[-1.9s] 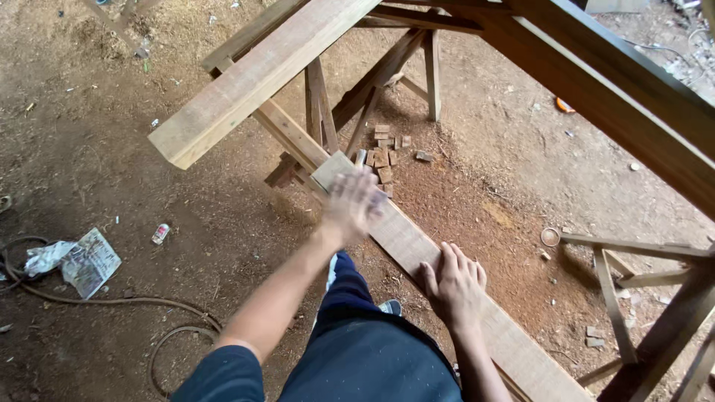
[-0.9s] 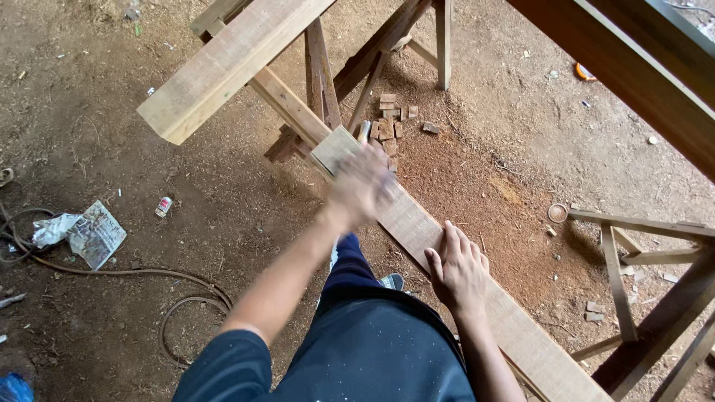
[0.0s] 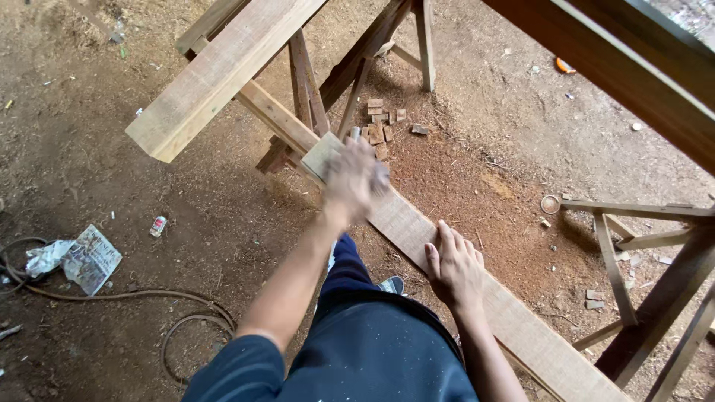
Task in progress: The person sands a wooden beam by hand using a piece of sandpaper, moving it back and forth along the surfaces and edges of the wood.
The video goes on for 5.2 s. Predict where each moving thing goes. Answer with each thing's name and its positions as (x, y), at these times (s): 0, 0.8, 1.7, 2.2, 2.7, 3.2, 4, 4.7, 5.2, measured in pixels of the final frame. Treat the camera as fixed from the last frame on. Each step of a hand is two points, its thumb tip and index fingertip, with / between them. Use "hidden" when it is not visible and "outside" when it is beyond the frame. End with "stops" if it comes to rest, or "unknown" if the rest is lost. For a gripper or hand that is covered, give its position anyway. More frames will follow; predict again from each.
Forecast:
folded purple-brown sandpaper: (373, 178) (347, 162) (367, 185) (420, 243) (531, 362) (496, 368) (425, 264) (374, 247) (371, 268)
pinkish-brown wooden plank: (475, 288) (471, 289) (391, 251) (469, 306) (494, 343) (478, 326) (361, 174) (238, 6) outside
left hand: (379, 186)/(371, 148) (367, 171)/(351, 133) (349, 157)/(354, 138) (335, 160)/(344, 134) (375, 267)/(415, 224) (426, 293)/(473, 281) (284, 212)/(294, 147) (278, 61)/(244, 1) (284, 75)/outside
right hand: (429, 244)/(446, 220) (436, 252)/(467, 218) (393, 202)/(429, 185) (410, 235)/(435, 226) (535, 351)/(564, 391) (526, 390)/(523, 374) (421, 258)/(442, 227) (370, 241)/(396, 242) (370, 262)/(395, 265)

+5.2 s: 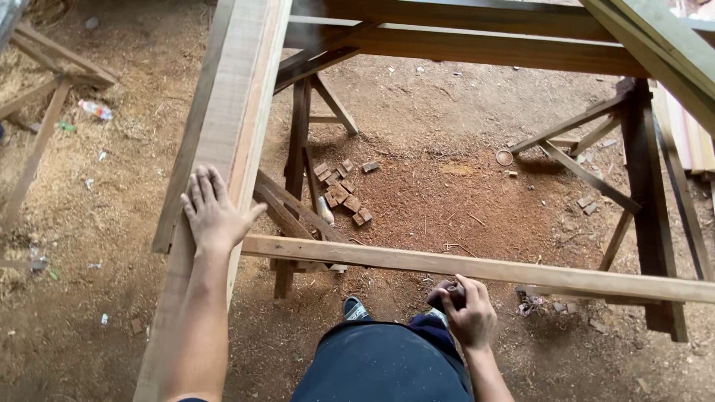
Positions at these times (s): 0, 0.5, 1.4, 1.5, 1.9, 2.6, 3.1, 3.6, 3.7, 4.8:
folded purple-brown sandpaper: (447, 295) (574, 321) outside outside outside outside (694, 267) (627, 288) (618, 289) (702, 282)
pinkish-brown wooden plank: (214, 162) (244, 160) (244, 160) (244, 160) (244, 160) (244, 160) (244, 160) (244, 160) (244, 160) hidden
pale greenish wooden plank with stains: (668, 50) (668, 50) (676, 75) (665, 68) (636, 34) (642, 82) (570, 161) (450, 259) (437, 260) (553, 273)
left hand: (261, 200)/(199, 160) (386, 237)/(369, 247) (464, 265)/(431, 250) (468, 265)/(434, 251) (482, 261)/(444, 252) (621, 91)/(599, 103) (590, 179)/(577, 174) (502, 264)/(502, 272) (494, 264)/(497, 275) (564, 322)/(575, 273)
right hand: (442, 292)/(461, 277) (607, 307)/(599, 307) (695, 147)/outside (690, 146)/outside (687, 149)/outside (706, 184)/outside (661, 249)/(705, 223) (590, 281)/(607, 240) (581, 282)/(598, 240) outside

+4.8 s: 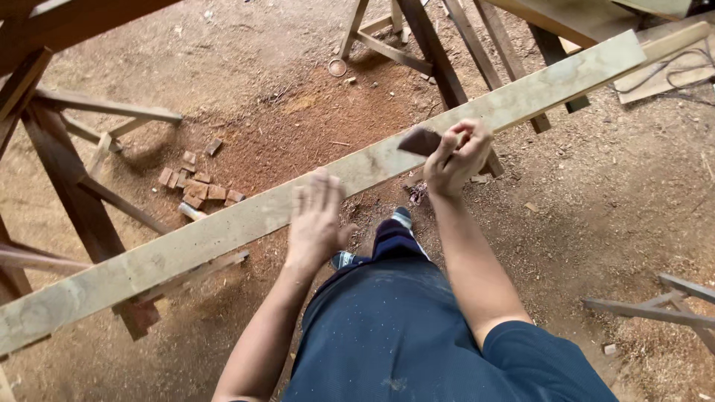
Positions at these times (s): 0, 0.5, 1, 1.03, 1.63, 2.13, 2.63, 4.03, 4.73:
folded purple-brown sandpaper: (425, 142) (484, 122) (569, 98) (570, 98) (504, 109) (613, 80) (586, 80) (605, 61) (509, 105)
pale greenish wooden plank with stains: (296, 201) (340, 174) (362, 168) (363, 167) (346, 179) (342, 182) (335, 187) (365, 166) (364, 165)
left hand: (357, 231)/(340, 184) (465, 209)/(450, 168) (491, 171)/(488, 128) (493, 176)/(492, 133) (440, 177)/(422, 113) (442, 175)/(419, 123) (449, 169)/(430, 124) (498, 144)/(476, 105) (498, 141)/(477, 102)
right hand: (459, 136)/(460, 128) (483, 118)/(489, 117) (557, 94)/(570, 86) (559, 94)/(573, 86) (479, 133)/(492, 95) (577, 93)/(600, 73) (549, 84)/(564, 69) (567, 75)/(585, 60) (500, 119)/(504, 92)

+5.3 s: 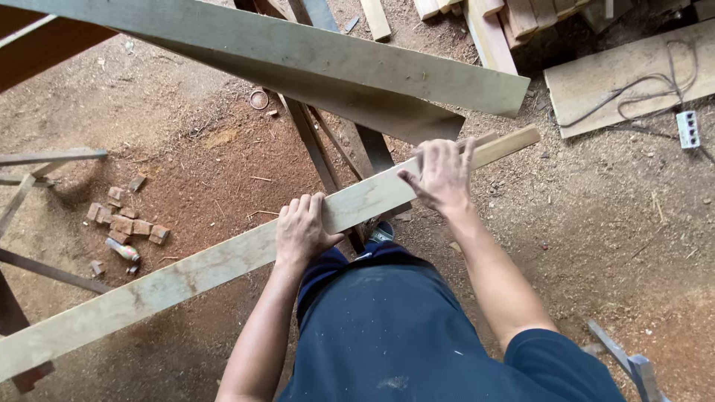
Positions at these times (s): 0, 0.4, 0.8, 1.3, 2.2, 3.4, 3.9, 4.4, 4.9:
folded purple-brown sandpaper: (433, 160) (430, 163) (388, 183) (422, 168) (432, 171) (330, 203) (254, 244) (265, 231) (287, 223)
pale greenish wooden plank with stains: (179, 281) (177, 285) (172, 285) (173, 283) (174, 285) (143, 298) (122, 306) (123, 300) (117, 304)
left hand: (343, 238)/(319, 197) (343, 238)/(319, 197) (343, 237)/(320, 198) (345, 239)/(319, 200) (344, 237)/(318, 197) (327, 232)/(285, 186) (234, 277)/(198, 243) (227, 263)/(207, 241) (228, 265)/(206, 245)
right hand: (383, 180)/(410, 154) (394, 174)/(416, 161) (363, 203)/(393, 189) (385, 179)/(410, 171) (389, 202)/(414, 153) (308, 235)/(324, 182) (229, 278)/(247, 225) (236, 248)/(263, 224) (252, 225)/(288, 204)

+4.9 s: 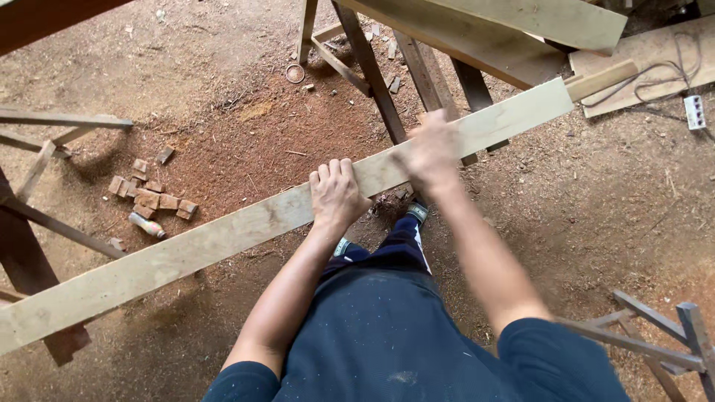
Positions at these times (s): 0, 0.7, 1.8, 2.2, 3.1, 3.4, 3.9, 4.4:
folded purple-brown sandpaper: (425, 148) (386, 179) (430, 143) (491, 117) (426, 146) (490, 119) (352, 180) (333, 179)
pale greenish wooden plank with stains: (257, 222) (250, 224) (284, 215) (280, 213) (277, 212) (274, 216) (255, 229) (230, 232)
left hand: (361, 191)/(345, 168) (361, 190)/(340, 167) (378, 199)/(348, 164) (372, 199)/(343, 164) (371, 194)/(344, 161) (372, 200)/(347, 162) (343, 212)/(307, 159) (253, 243)/(218, 208)
right hand: (400, 144)/(416, 136) (371, 212)/(379, 161) (407, 180)/(424, 146) (473, 125)/(482, 110) (407, 176)/(415, 136) (463, 143)/(473, 103) (339, 235)/(333, 178) (304, 203)/(317, 156)

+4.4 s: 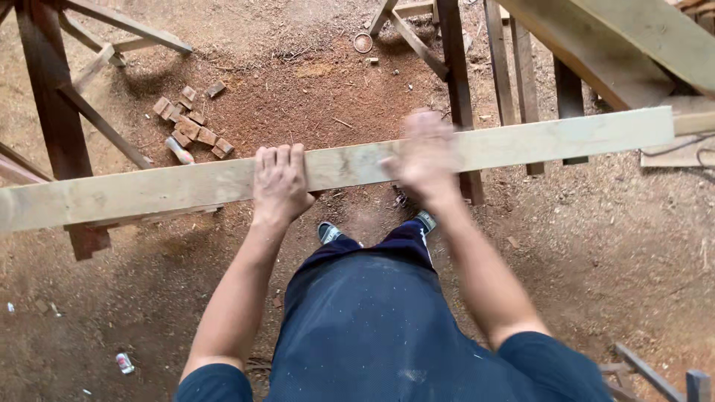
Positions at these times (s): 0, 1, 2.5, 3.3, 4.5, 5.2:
folded purple-brown sandpaper: (422, 147) (440, 149) (370, 160) (361, 151) (392, 151) (264, 183)
pale greenish wooden plank with stains: (296, 173) (263, 170) (247, 174) (256, 175) (255, 178) (199, 193)
left hand: (313, 191)/(294, 145) (295, 198)/(269, 149) (296, 194)/(269, 152) (293, 198)/(264, 152) (313, 201)/(283, 144) (144, 232)/(69, 176)
right hand: (386, 163)/(412, 120) (392, 152)/(429, 125) (336, 183)/(358, 134) (322, 167)/(352, 125) (354, 152)/(385, 104) (240, 218)/(257, 159)

